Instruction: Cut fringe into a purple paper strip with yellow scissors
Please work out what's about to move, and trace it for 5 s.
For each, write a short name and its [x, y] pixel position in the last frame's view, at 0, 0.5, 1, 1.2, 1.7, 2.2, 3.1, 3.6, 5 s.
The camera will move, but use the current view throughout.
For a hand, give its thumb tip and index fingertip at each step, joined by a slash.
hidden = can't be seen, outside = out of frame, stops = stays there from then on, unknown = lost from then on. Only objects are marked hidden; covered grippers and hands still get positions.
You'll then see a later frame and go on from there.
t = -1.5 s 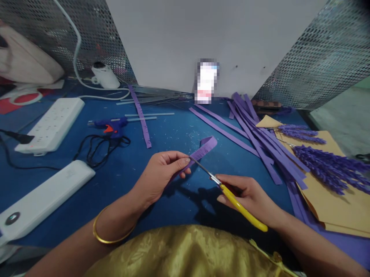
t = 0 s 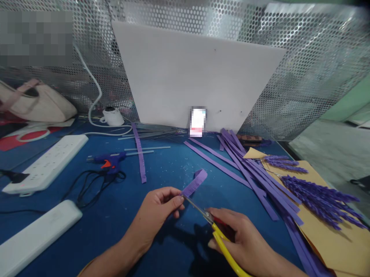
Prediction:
right hand: [208, 244]/[206, 229] [208, 242]/[207, 229] [207, 243]/[209, 231] [207, 243]/[209, 233] [208, 242]/[205, 222] [211, 243]/[206, 219] [210, 239]/[207, 226] [210, 240]/[205, 221] [211, 244]/[206, 216]

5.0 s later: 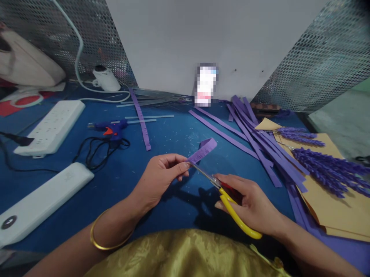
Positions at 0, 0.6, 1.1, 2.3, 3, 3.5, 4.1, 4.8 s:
right hand: [214, 203]/[210, 181] [215, 203]/[210, 184] [213, 204]/[209, 183] [213, 201]/[209, 187] [214, 205]/[213, 202] [215, 203]/[211, 193] [215, 202]/[213, 199] [217, 202]/[217, 202]

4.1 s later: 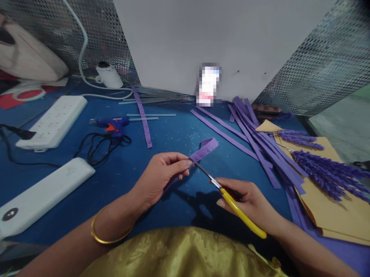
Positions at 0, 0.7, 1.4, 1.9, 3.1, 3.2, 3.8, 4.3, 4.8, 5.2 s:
right hand: [215, 201]/[212, 198] [217, 201]/[216, 200] [214, 202]/[211, 180] [215, 202]/[211, 184] [214, 203]/[210, 186] [214, 203]/[210, 185] [215, 202]/[215, 201] [215, 202]/[211, 179] stops

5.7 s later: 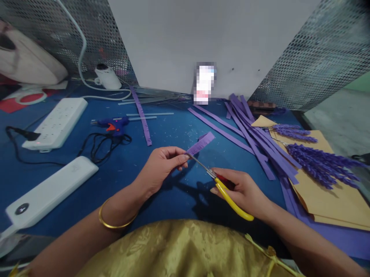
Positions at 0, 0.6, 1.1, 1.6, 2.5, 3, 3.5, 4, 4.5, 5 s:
yellow-handled scissors: [219, 182] [230, 163] [225, 168] [222, 171] stops
purple paper strip: [198, 145] [201, 125] [198, 130] [194, 134] stops
left hand: [193, 157]/[190, 159] [197, 132]/[192, 134] [194, 138]/[190, 142] [191, 142]/[189, 144] stops
right hand: [211, 190]/[209, 183] [218, 176]/[215, 174] [215, 180]/[209, 173] [214, 184]/[204, 169] [210, 182]/[206, 171] [211, 182]/[207, 173] [211, 181]/[207, 175] [211, 181]/[207, 175] [209, 182]/[205, 163] [211, 180]/[205, 165]

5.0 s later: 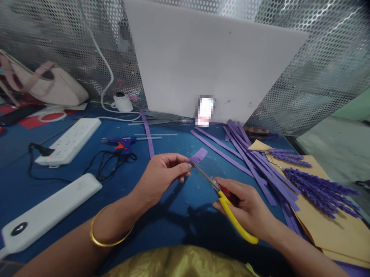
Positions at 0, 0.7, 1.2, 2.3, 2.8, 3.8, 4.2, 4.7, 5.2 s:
right hand: [213, 203]/[208, 187] [213, 203]/[208, 193] [212, 203]/[212, 200] [213, 204]/[210, 200] [212, 205]/[204, 194] [212, 202]/[208, 181] [213, 201]/[207, 181] [212, 202]/[207, 184] [213, 202]/[207, 184]

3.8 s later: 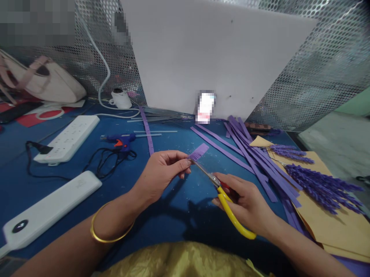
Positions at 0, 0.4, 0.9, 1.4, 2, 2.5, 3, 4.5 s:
right hand: [213, 199]/[209, 178] [214, 198]/[208, 178] [213, 199]/[207, 181] [214, 199]/[208, 181] [213, 202]/[209, 194] [214, 201]/[208, 184] stops

